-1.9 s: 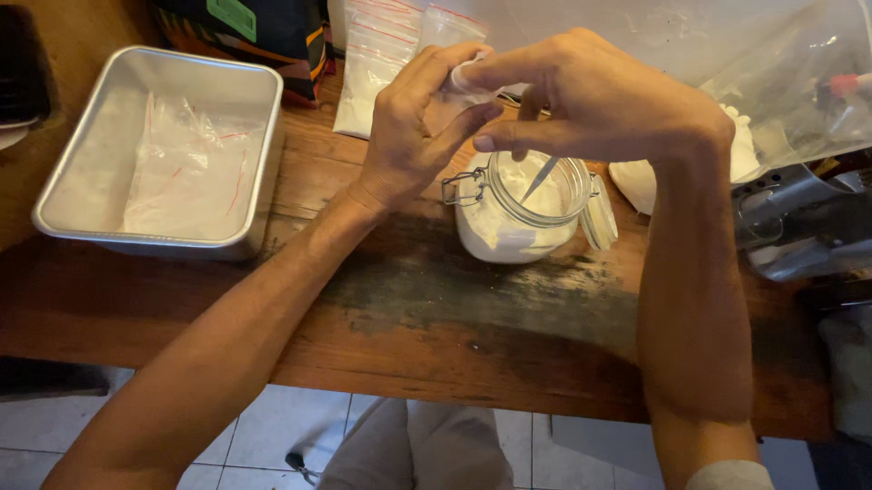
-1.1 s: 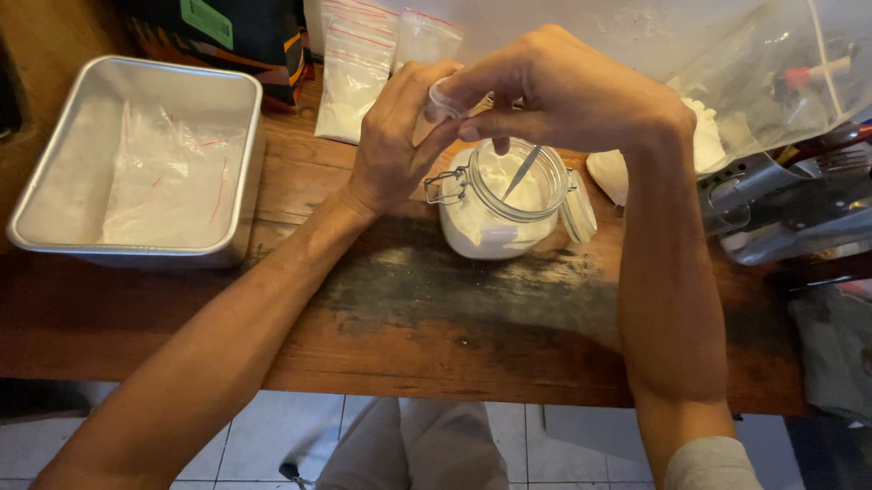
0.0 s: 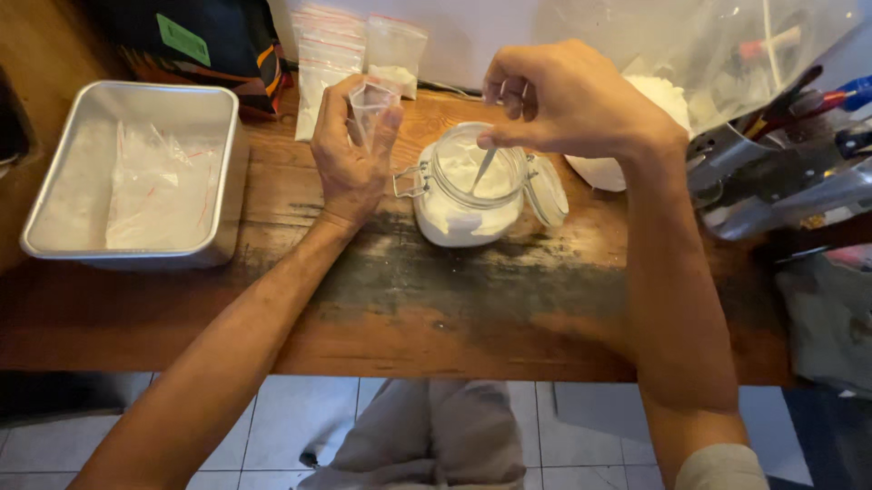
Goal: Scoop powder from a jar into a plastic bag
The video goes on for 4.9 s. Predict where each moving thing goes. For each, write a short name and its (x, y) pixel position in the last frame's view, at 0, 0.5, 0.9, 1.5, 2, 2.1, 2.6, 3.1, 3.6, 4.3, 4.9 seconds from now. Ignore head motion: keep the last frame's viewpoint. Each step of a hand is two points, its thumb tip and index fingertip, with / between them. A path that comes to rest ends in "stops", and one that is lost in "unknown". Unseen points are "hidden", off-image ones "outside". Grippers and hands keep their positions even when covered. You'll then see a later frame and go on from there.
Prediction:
small clear zip bag: (368, 114) (383, 121) (395, 125) (395, 134) (406, 136) (401, 136) (412, 161) (417, 175) stops
small metal spoon: (485, 163) (485, 168) (487, 172) (453, 175) (481, 148) (489, 140) (531, 117) (492, 138) (482, 141) (473, 171) (528, 127)
left hand: (395, 105)/(374, 83) (404, 112)/(394, 94) (418, 125)/(399, 95) (428, 152)/(386, 86) (436, 154)/(393, 95) (428, 148)/(391, 95) (441, 183)/(415, 112) (451, 192)/(431, 129) (449, 190)/(426, 131) stops
right hand: (481, 145)/(499, 101) (488, 159)/(485, 149) (490, 155)/(506, 152) (448, 167)/(450, 170) (498, 117)/(486, 126) (517, 103)/(499, 112) (591, 80)/(570, 103) (524, 105)/(510, 120) (516, 107)/(501, 123) (480, 143)/(478, 160) (586, 90)/(566, 111)

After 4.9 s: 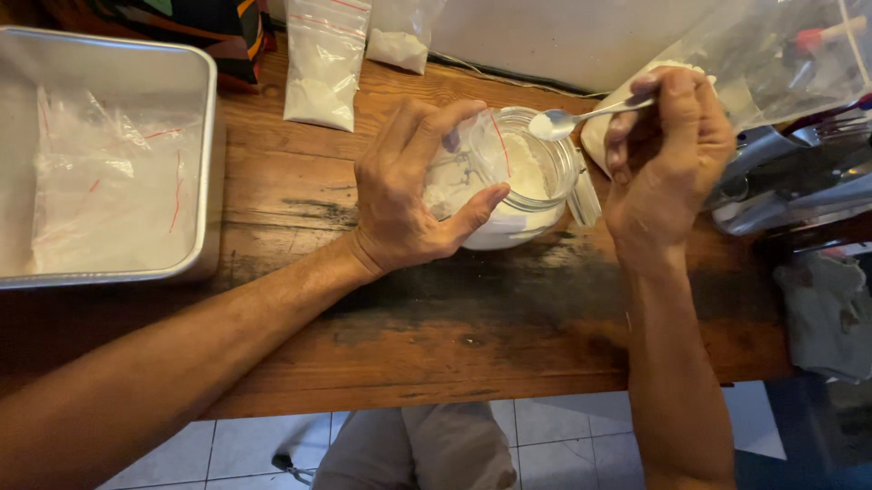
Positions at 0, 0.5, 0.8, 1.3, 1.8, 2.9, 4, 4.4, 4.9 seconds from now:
small metal spoon: (593, 114) (550, 130) (548, 132) (548, 132) (547, 134) (550, 163) (549, 136) stops
right hand: (677, 74)/(643, 97) (609, 97)/(579, 113) (605, 96)/(578, 113) (604, 100)/(577, 114) (602, 99)/(572, 113) (576, 112)/(561, 139) (601, 99)/(578, 116) stops

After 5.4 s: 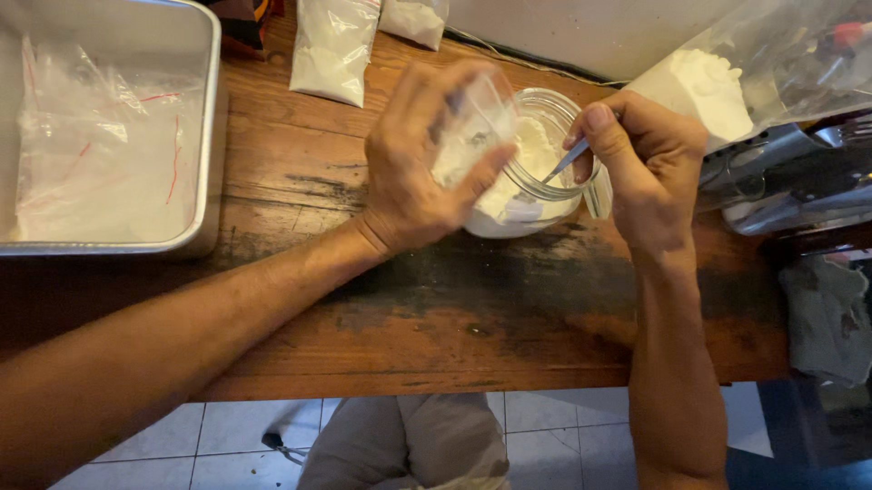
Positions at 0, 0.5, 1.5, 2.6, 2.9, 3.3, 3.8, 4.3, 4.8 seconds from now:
small clear zip bag: (473, 127) (485, 142) (486, 147) (483, 146) (486, 146) (486, 147) (482, 139) (484, 144) (484, 146)
small metal spoon: (570, 157) (605, 132) (571, 120) (552, 126) (528, 154) (561, 134) (547, 168) (614, 107) (574, 121)
left hand: (514, 142)/(488, 73) (527, 168)/(503, 90) (530, 172)/(507, 93) (530, 167)/(507, 93) (529, 170)/(508, 92) (530, 170)/(508, 96) (528, 159)/(501, 85) (527, 163)/(501, 90) (529, 168)/(505, 93)
right hand: (591, 105)/(574, 144) (668, 69)/(636, 108) (628, 88)/(599, 103) (597, 117)/(578, 116) (566, 142)/(549, 141) (634, 103)/(603, 117) (560, 133)/(549, 158) (706, 67)/(675, 98) (640, 86)/(615, 101)

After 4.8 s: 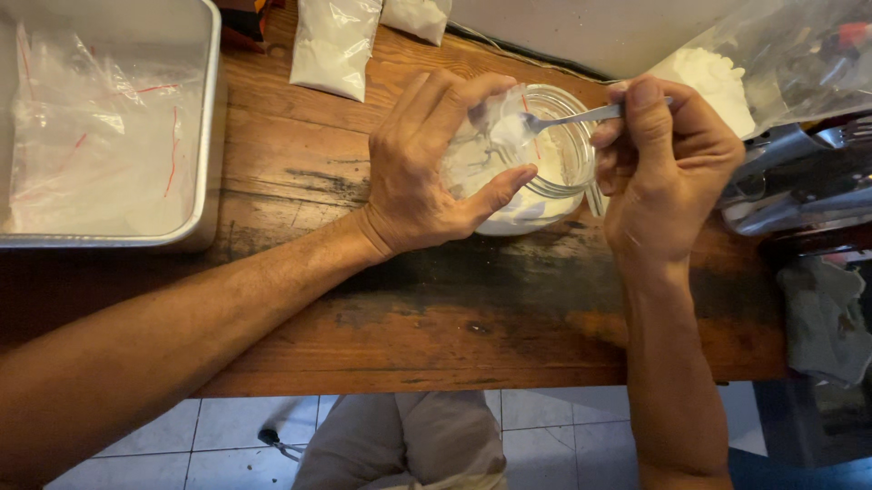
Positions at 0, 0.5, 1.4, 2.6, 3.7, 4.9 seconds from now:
small clear zip bag: (488, 142) (488, 143) (490, 142) (487, 138) (487, 144) (475, 121)
small metal spoon: (579, 117) (577, 118) (576, 118) (555, 164) (581, 115) (587, 156)
left hand: (533, 164)/(510, 87) (533, 163)/(513, 88) (535, 165)/(512, 89) (534, 158)/(508, 83) (534, 165)/(511, 90) (513, 139)/(490, 73)
right hand: (646, 82)/(621, 98) (643, 82)/(616, 100) (638, 81)/(612, 99) (575, 126)/(562, 145) (640, 83)/(615, 99) (618, 98)/(598, 133)

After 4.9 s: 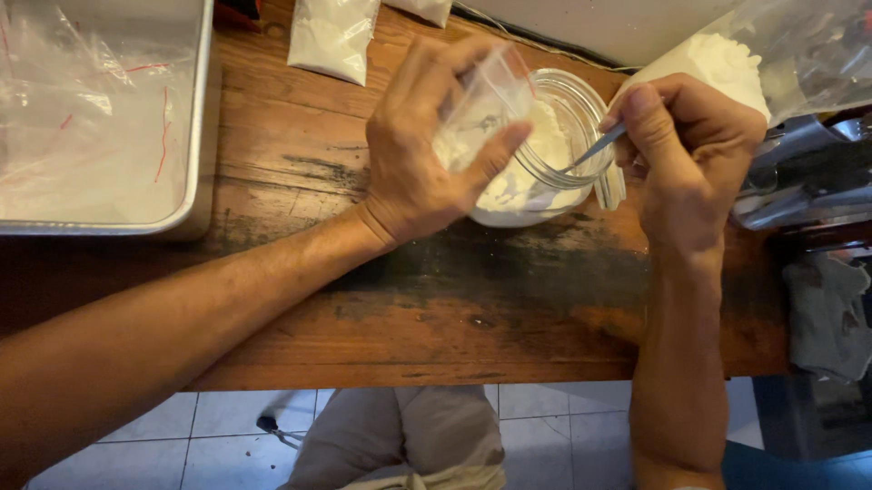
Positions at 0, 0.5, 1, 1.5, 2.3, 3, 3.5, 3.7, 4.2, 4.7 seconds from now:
small clear zip bag: (482, 106) (498, 129) stops
small metal spoon: (598, 146) (623, 113) (585, 107) (588, 107) (606, 93) (606, 122) (589, 104) (583, 112) stops
left hand: (522, 125)/(499, 54) (545, 153)/(520, 73) (545, 157)/(523, 76) (547, 159)/(522, 77) (545, 153)/(520, 74) (543, 150)/(518, 74) (544, 156)/(520, 78) stops
right hand: (633, 84)/(610, 121) (707, 49)/(664, 87) (650, 70)/(622, 84) (652, 70)/(626, 86) (697, 65)/(667, 75) (677, 58)/(644, 91) (673, 64)/(642, 86) (661, 72)/(629, 91) stops

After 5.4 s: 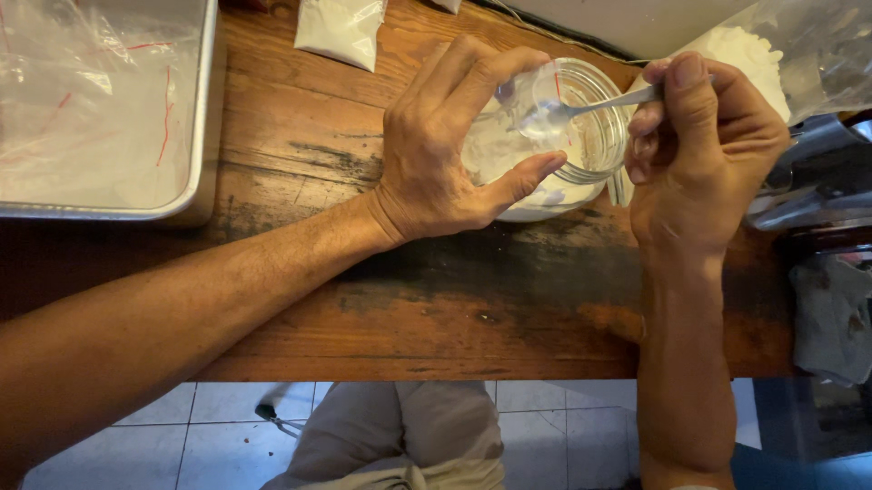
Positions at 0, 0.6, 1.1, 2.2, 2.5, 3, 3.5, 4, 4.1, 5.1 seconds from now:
small metal spoon: (605, 103) (648, 84) (617, 121) (604, 101) (606, 100) (605, 107) (607, 100) (579, 142) (576, 149) (614, 101)
right hand: (690, 61)/(654, 81) (774, 49)/(714, 66) (684, 58)/(653, 89) (685, 62)/(654, 80) (690, 59)/(658, 78) (688, 62)/(655, 80) (688, 64)/(657, 77) (599, 97)/(590, 121) (591, 112)/(589, 135) (695, 62)/(661, 77)

